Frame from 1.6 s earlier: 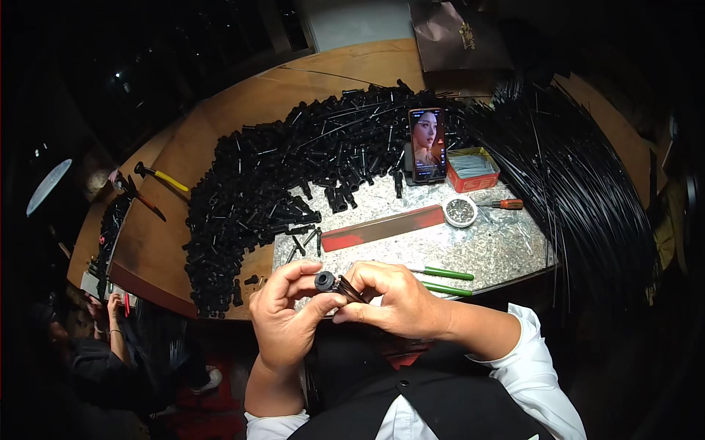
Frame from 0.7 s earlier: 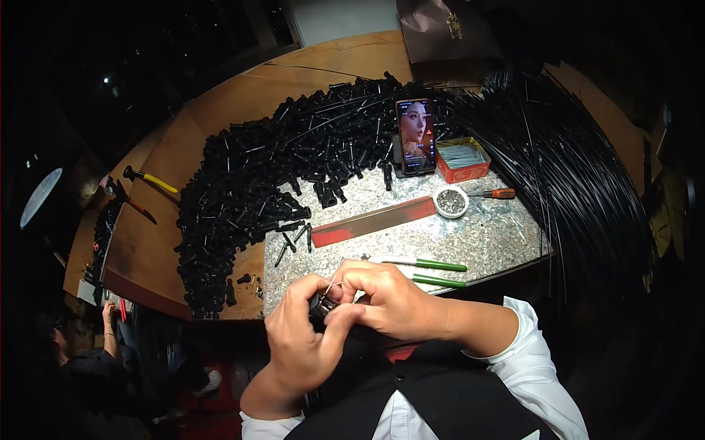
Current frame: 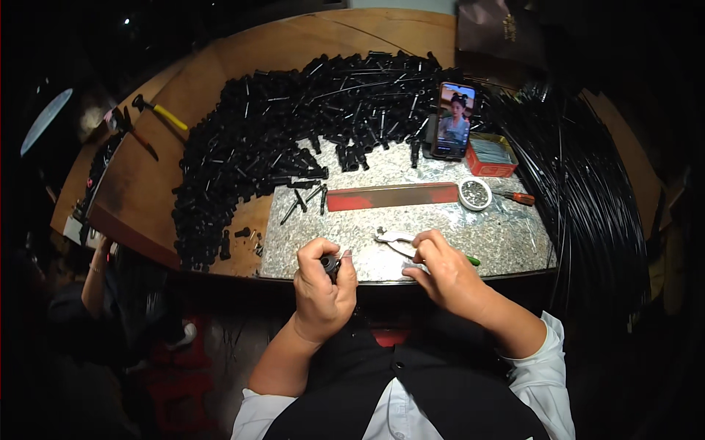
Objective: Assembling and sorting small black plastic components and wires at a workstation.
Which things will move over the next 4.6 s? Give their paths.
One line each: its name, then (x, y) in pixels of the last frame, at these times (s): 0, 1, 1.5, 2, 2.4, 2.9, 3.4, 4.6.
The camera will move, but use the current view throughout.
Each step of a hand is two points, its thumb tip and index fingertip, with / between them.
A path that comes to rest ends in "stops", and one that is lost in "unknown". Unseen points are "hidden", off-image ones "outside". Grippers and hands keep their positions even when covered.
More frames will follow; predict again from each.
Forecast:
green-handled pincers: (412, 246) (413, 247) (415, 248) (420, 248) (424, 255) (419, 261) (415, 292) (398, 314)
black hub with wired umbrella ribs: (329, 265) (302, 283) (311, 283) (311, 279) (334, 289) (347, 291) (346, 298) (339, 296)
left hand: (342, 256)/(331, 248) (323, 266)/(310, 272) (328, 270)/(316, 272) (336, 266)/(317, 264) (374, 291)/(337, 265) (389, 307)/(356, 265) (389, 320)/(370, 287) (359, 330)/(365, 294)
right hand: (411, 271)/(423, 260) (418, 266)/(428, 255) (422, 263)/(433, 254) (431, 266)/(443, 258) (443, 266)/(461, 258) (448, 255)/(447, 240) (449, 291)/(463, 286) (434, 328)/(433, 317)

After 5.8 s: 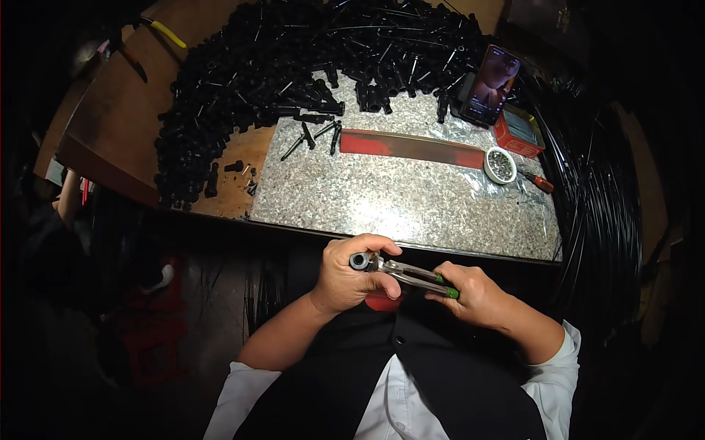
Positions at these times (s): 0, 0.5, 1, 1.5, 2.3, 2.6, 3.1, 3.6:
green-handled pincers: (410, 275) (497, 205) (483, 152) (480, 147) (430, 236) (403, 270) (425, 273) (431, 271)
black hub with wired umbrella ribs: (360, 262) (353, 256) (349, 273) (355, 270) (369, 266) (374, 274) stops
left hand: (398, 303)/(392, 249) (404, 278)/(380, 221) (395, 304)/(373, 227) (400, 298)/(376, 228) (412, 295)/(388, 224) (415, 307)/(421, 264) (422, 308)/(402, 231) (420, 298)/(398, 227)
right hand: (429, 299)/(437, 281) (500, 222)/(504, 216) (502, 175)/(505, 169) (501, 170)/(502, 163) (441, 258)/(445, 249) (406, 281)/(412, 266) (395, 282)/(408, 273) (388, 281)/(395, 273)

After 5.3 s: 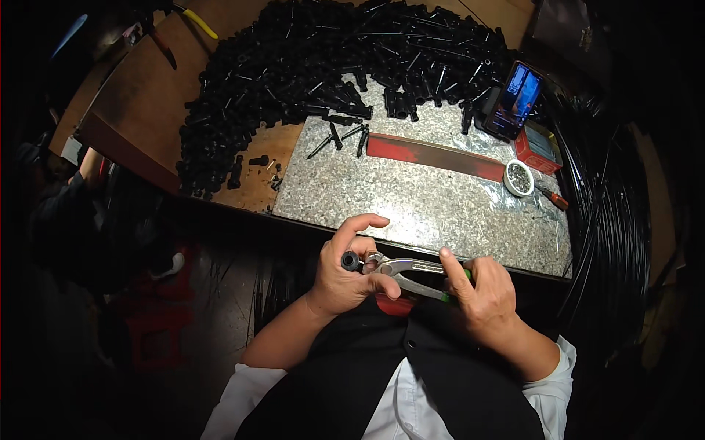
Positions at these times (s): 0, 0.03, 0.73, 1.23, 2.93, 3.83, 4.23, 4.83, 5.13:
green-handled pincers: (416, 277) (416, 278) (419, 279) (428, 289) (397, 197) (411, 202) stops
left hand: (398, 302)/(380, 220) (399, 301)/(381, 220) (407, 305)/(391, 227) (405, 308)/(393, 233) (234, 246)/(223, 239) (216, 181)/(218, 176) (129, 97)/(109, 88) (114, 90)/(92, 99) (103, 112)/(84, 114)
right hand: (458, 283)/(445, 250) (460, 281)/(446, 249) (464, 294)/(447, 251) (469, 299)/(446, 269) (425, 219)/(419, 183) (465, 248)/(473, 207) (478, 175)/(482, 131) outside outside

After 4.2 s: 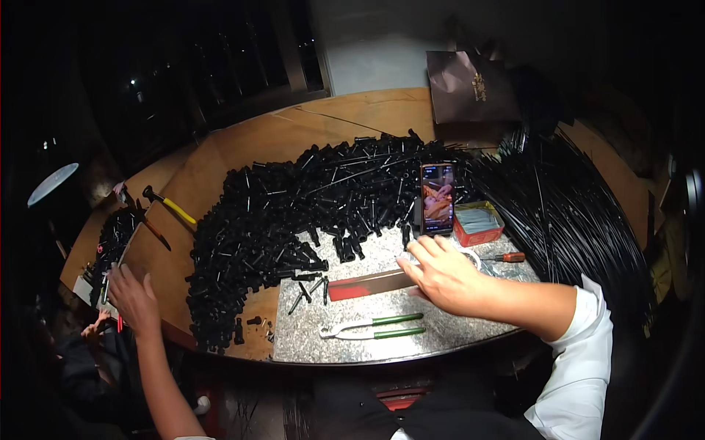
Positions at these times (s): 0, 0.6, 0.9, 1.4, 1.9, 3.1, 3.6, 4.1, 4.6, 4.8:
sliding window pane: (242, 55) (254, 75) (253, 82) (247, 82) (248, 87) (261, 88) (277, 63) stops
left hand: (142, 275)/(124, 265) (128, 266)/(110, 268) (121, 281)/(105, 279) (122, 291)/(106, 292) (122, 290)/(107, 289) (121, 285)/(106, 286) (121, 272)/(108, 272) (125, 255)/(117, 266) (169, 298)/(166, 290) (324, 344)/(322, 342)
right hand: (415, 289)/(405, 255) (330, 97)/(330, 92) (308, 94)/(308, 89) (298, 90)/(296, 88) (301, 97)/(298, 91) (311, 88)/(307, 79) (252, 151)/(244, 138) (299, 349)/(291, 328) (496, 341)/(493, 336) (549, 252)/(559, 251)

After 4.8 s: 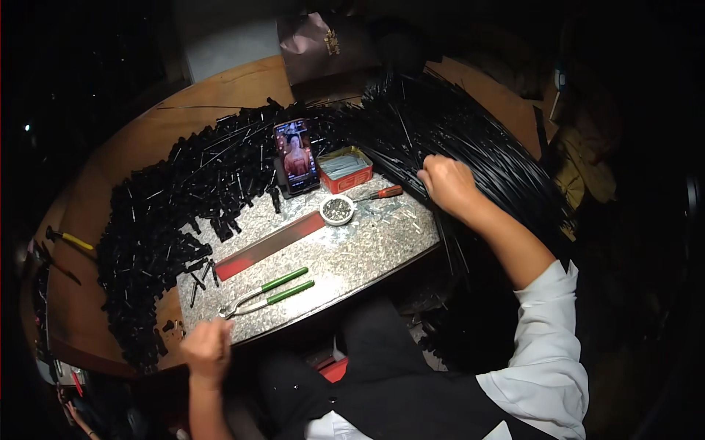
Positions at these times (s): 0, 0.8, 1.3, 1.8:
small bunch of long black ribs: hidden (442, 152) (477, 95) (495, 76)
left hand: (221, 325)/(217, 323) (300, 294)/(288, 275) stops
right hand: (418, 176)/(431, 174) (435, 159)/(440, 152) (480, 96)/(481, 90) (522, 80)/(523, 75)

